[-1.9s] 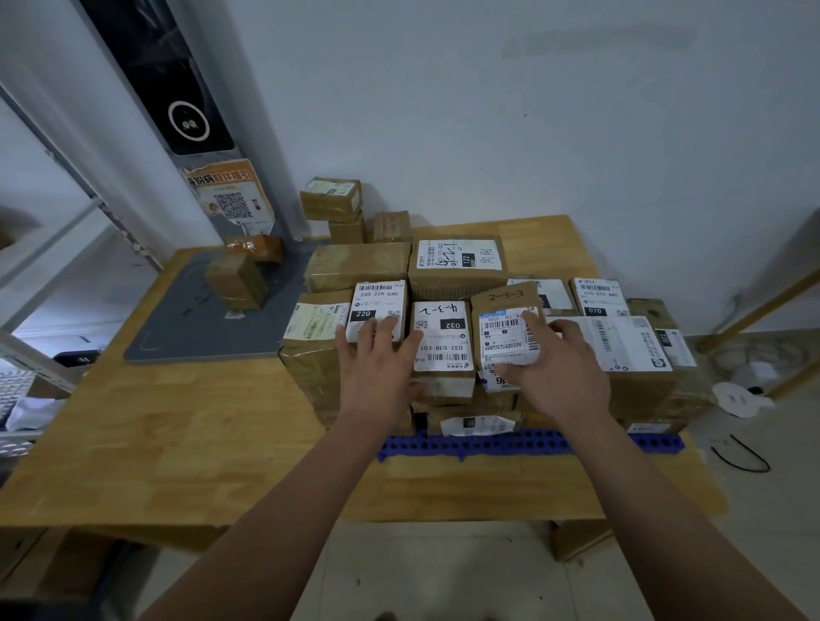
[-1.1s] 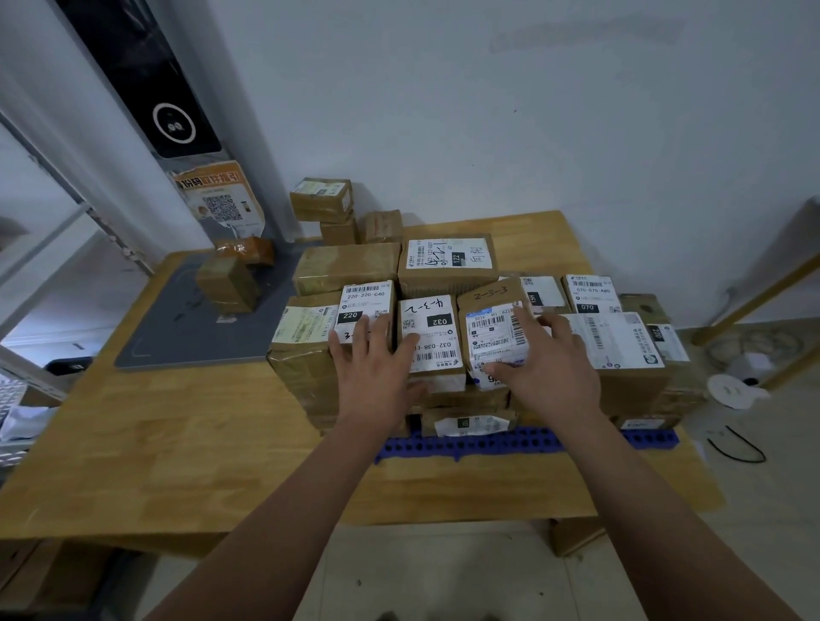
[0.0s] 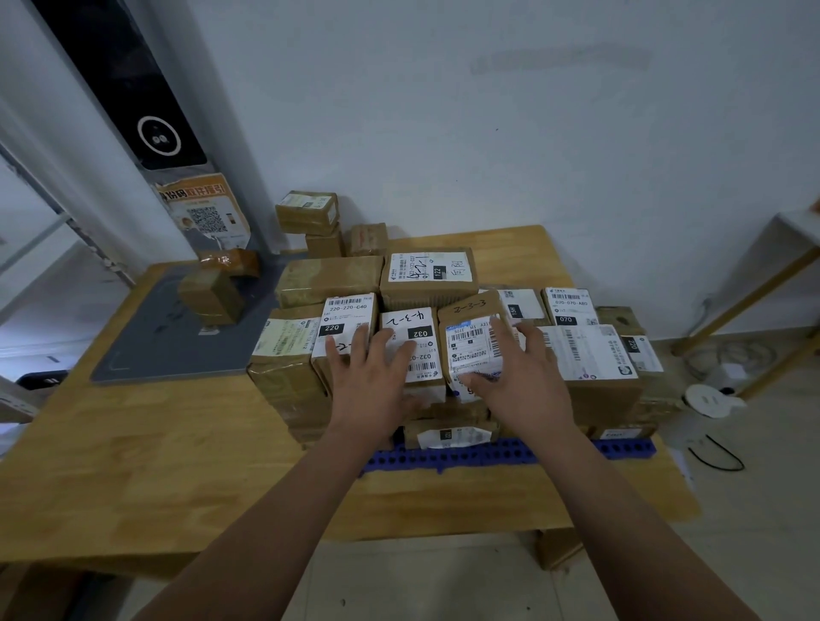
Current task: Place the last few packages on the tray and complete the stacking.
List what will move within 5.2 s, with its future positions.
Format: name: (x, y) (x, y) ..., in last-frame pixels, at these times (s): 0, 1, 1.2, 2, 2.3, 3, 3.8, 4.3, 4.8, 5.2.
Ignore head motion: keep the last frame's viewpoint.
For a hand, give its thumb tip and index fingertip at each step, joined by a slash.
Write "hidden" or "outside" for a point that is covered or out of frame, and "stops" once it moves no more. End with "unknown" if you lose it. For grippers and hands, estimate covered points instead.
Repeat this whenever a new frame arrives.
tan taped box with pale green and white 032 label: (210, 296) (210, 296) (210, 296) (210, 296) (217, 288) (215, 295) (277, 210) (423, 177) (559, 214) (587, 250)
orange-taped box with 010 label: (229, 262) (229, 262) (229, 262) (229, 262) (229, 262) (231, 269) (302, 190) (460, 153) (607, 211) (647, 280)
left hand: (427, 396)/(408, 336) (323, 303)/(316, 272) (256, 275)/(253, 250) (196, 294)/(188, 262) (206, 301)/(198, 260) (210, 298)/(185, 284) (279, 223)/(248, 187) (437, 202)/(399, 144) (569, 245)/(537, 178) (607, 277)/(574, 208)
right hand: (464, 371)/(497, 313) (348, 307)/(355, 261) (267, 274)/(266, 233) (218, 269)/(214, 246) (244, 264)/(222, 241) (228, 276)/(232, 251) (294, 201)/(307, 169) (457, 201)/(475, 136) (595, 249)/(629, 191) (641, 324)/(667, 273)

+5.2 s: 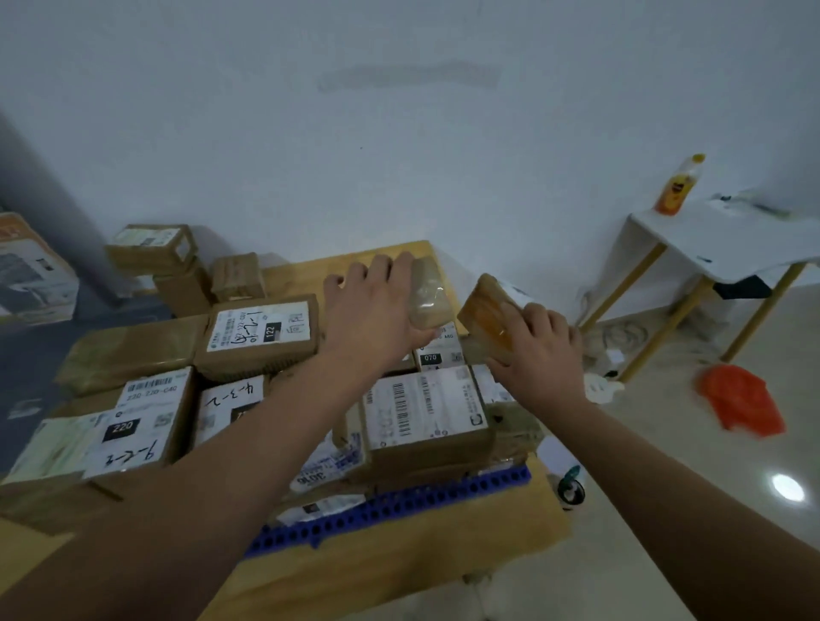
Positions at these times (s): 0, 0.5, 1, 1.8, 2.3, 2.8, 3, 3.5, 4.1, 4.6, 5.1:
tan taped box with pale green and white 032 label: (427, 294) (450, 300) (451, 309) (453, 324) (439, 304) (406, 312) (398, 319) (390, 330) (380, 335) (369, 338) (369, 338)
orange-taped box with 010 label: (493, 316) (506, 348) (510, 365) stops
left hand: (442, 329)/(401, 255) (472, 332)/(429, 264) (476, 338)/(433, 273) (455, 363)/(453, 299) (400, 336)/(425, 281) (385, 345)/(383, 270) (379, 342)/(383, 275) (377, 317)/(372, 286) (378, 314)/(360, 291) (368, 297)/(347, 277) (234, 258)/(220, 258)
right hand: (492, 364)/(509, 310) (494, 397)/(504, 350) (507, 363)/(535, 340) (512, 339)/(529, 309) (464, 275)/(462, 269) (426, 283)/(441, 281) (412, 296)/(429, 291) (392, 314)/(423, 299) (382, 320)/(401, 311) (390, 311)/(398, 278) (250, 278)/(246, 258)

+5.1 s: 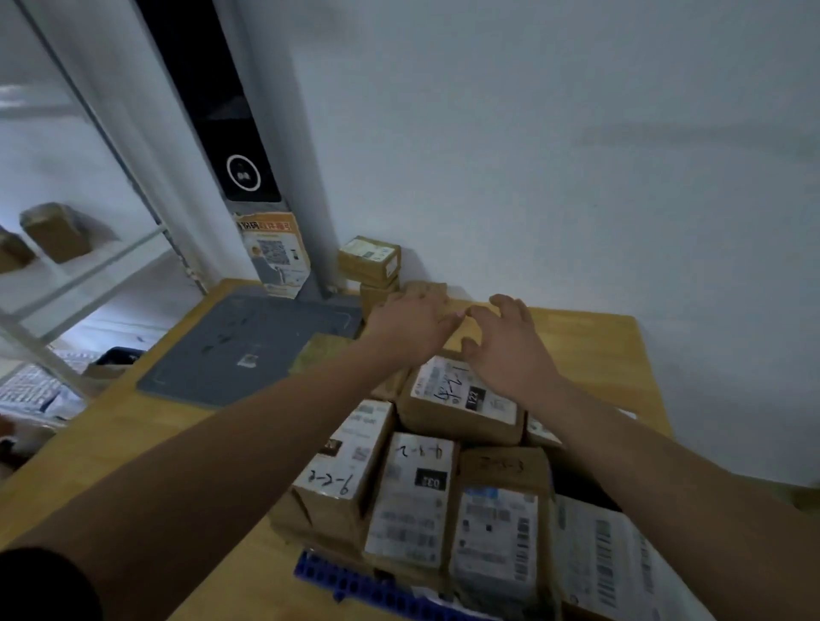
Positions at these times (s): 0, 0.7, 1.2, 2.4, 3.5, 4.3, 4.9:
brown box marked 4-3-21: (369, 260) (369, 260) (367, 259) (528, 278) (698, 439) (684, 449) (694, 437)
left hand: (459, 310)/(441, 301) (325, 286)/(332, 271) (354, 271)/(348, 249) (496, 227)/(498, 222) (681, 380)/(685, 370) (679, 396)/(660, 380) (676, 367)/(648, 354)
right hand: (469, 335)/(467, 311) (381, 287)/(390, 284) (364, 278)/(384, 248) (575, 265)/(573, 280) (738, 418)/(715, 437) (734, 416)/(722, 449) (742, 408)/(725, 438)

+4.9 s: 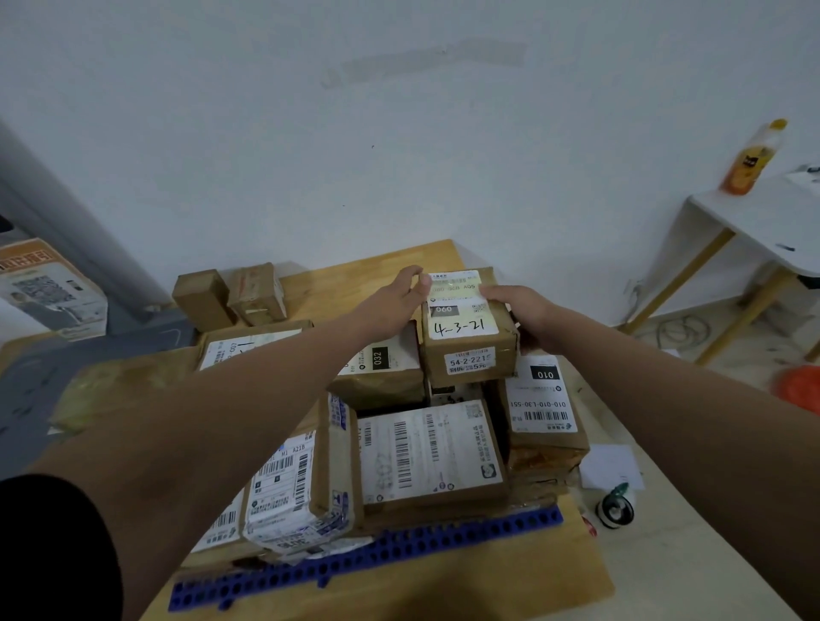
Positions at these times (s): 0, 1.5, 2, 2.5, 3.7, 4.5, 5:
brown box marked 4-3-21: (466, 325) (463, 324) (468, 322) (461, 336) (453, 342) stops
left hand: (429, 274)/(421, 269) (414, 287)/(409, 296) (429, 295)/(424, 276) (430, 317)/(427, 290) (419, 289)/(426, 298) (440, 296)/(428, 289) (438, 298)/(429, 289)
right hand: (481, 289)/(479, 317) (479, 296)/(478, 319) (455, 269)/(477, 278) (432, 289)/(469, 278) (522, 342)/(527, 344) (507, 357)/(523, 360) (511, 368)/(525, 380)

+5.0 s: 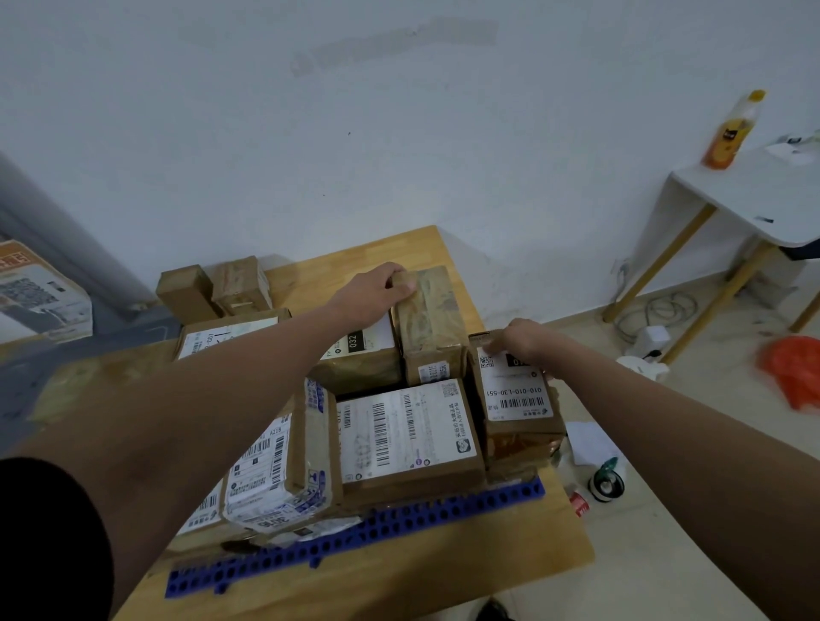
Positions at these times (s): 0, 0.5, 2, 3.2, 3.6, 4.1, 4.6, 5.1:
brown box with red-printed tape: (241, 286) (241, 286) (241, 286) (238, 282) (214, 245) (249, 216) (329, 209) (365, 290)
left hand: (413, 282)/(405, 274) (407, 273)/(401, 269) (83, 305)/(95, 298) (211, 283)/(213, 271) (184, 251)/(183, 225) (213, 204)/(194, 181) (364, 255)/(284, 189) (351, 344)/(304, 271)
right hand: (487, 347)/(501, 358) (478, 332)/(496, 325) (200, 273)/(205, 262) (218, 290)/(236, 276) (194, 245)/(211, 233) (248, 195)/(241, 198) (337, 190)/(365, 169) (405, 233)/(407, 246)

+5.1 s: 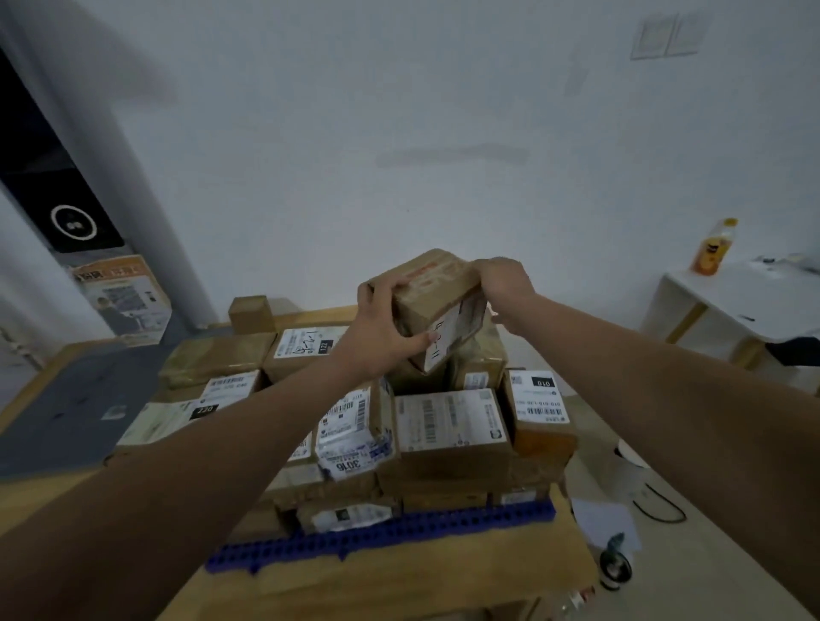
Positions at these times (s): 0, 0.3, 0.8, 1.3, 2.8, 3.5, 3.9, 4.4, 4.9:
brown box with red-printed tape: (433, 307) (446, 348) (435, 346) (446, 360) (450, 401) stops
left hand: (434, 330)/(407, 280) (426, 360)/(414, 312) (403, 364)/(397, 314) (411, 376)/(414, 323) (417, 419)/(416, 363) (416, 425)/(424, 365) (418, 424)/(425, 369) (418, 432)/(426, 369) (409, 434)/(422, 367)
right hand: (474, 266)/(472, 276) (458, 306)/(459, 320) (479, 277)/(478, 291) (507, 352)/(520, 362) (513, 358)/(536, 370) (528, 389)/(547, 372) (524, 389)/(535, 390) (529, 387)/(550, 393) (535, 375)/(556, 373)

